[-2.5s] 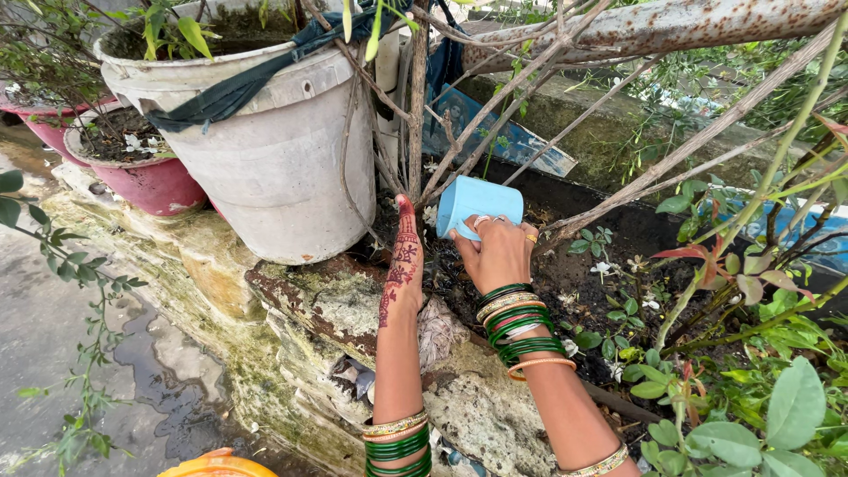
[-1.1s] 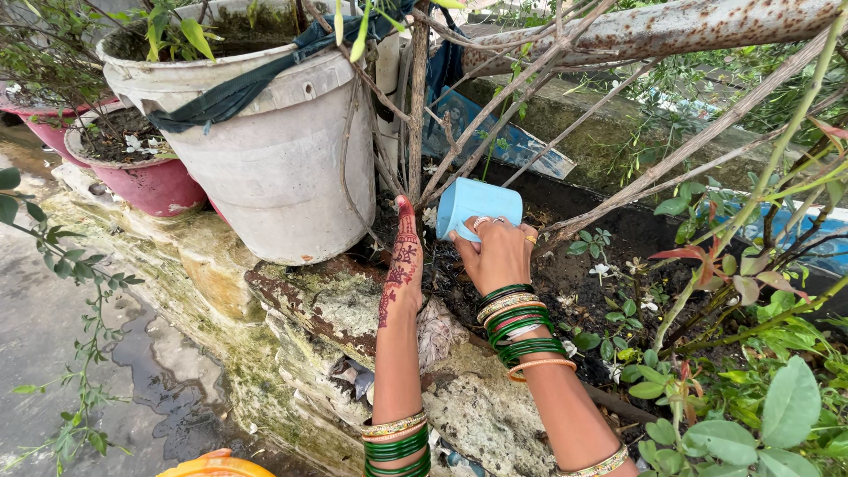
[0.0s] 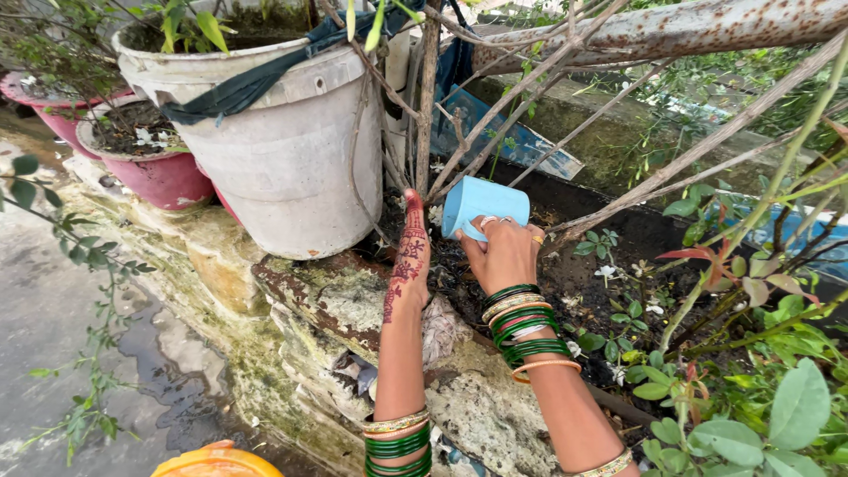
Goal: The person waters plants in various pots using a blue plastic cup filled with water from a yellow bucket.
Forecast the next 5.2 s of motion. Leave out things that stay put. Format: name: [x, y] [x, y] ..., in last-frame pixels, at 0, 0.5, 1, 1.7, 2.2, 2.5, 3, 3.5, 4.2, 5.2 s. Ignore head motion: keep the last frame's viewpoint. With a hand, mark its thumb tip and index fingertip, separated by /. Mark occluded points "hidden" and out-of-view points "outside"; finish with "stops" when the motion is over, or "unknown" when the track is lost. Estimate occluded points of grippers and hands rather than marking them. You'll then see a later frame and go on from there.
light blue plastic cup: [485, 208] [486, 209] [485, 209] [484, 209] [482, 209] [476, 214] [480, 223] [482, 232] [483, 242] [478, 229]
right hand: [459, 235]/[472, 229] [461, 236]/[475, 232] [462, 236]/[473, 230] [460, 236]/[469, 230] [457, 238]/[464, 233] [453, 238]/[467, 234] [453, 247]/[466, 239] [454, 256]/[465, 248] [455, 269]/[464, 265] [452, 259]/[460, 255]

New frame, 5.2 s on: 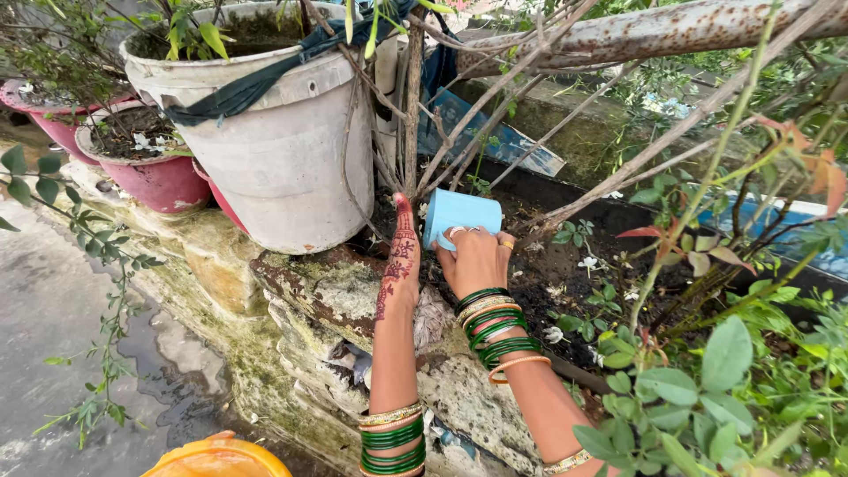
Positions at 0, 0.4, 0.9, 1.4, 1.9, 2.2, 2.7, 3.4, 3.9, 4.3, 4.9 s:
right hand: [439, 247]/[446, 243] [436, 247]/[445, 246] [437, 247]/[446, 243] [440, 247]/[447, 245] [439, 245]/[447, 244] [440, 247]/[448, 244] [439, 249]/[447, 249] [441, 250]/[450, 249] [442, 251]/[453, 250] [445, 250]/[454, 248] [448, 243]/[466, 234]

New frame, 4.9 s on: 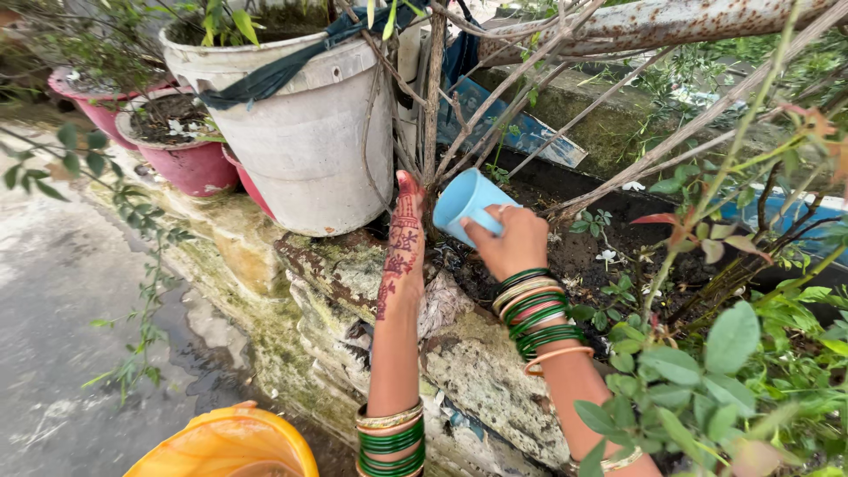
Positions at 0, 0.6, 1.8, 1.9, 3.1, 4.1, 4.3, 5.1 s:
light blue plastic cup: [473, 208] [389, 285] outside outside [226, 454] [460, 239] [501, 215] [500, 208]
yellow plastic bucket: [228, 447] [228, 447] outside outside outside [236, 463] stops
left hand: [401, 180]/[410, 182] [237, 465]/[242, 444] outside outside outside [378, 222]/[378, 211] [416, 198]/[419, 193] [426, 181]/[423, 187]
right hand: [466, 224]/[484, 216] [432, 271]/[436, 283] outside outside [265, 448]/[267, 468] [492, 240]/[479, 265] [527, 217]/[509, 238] [509, 200]/[505, 222]

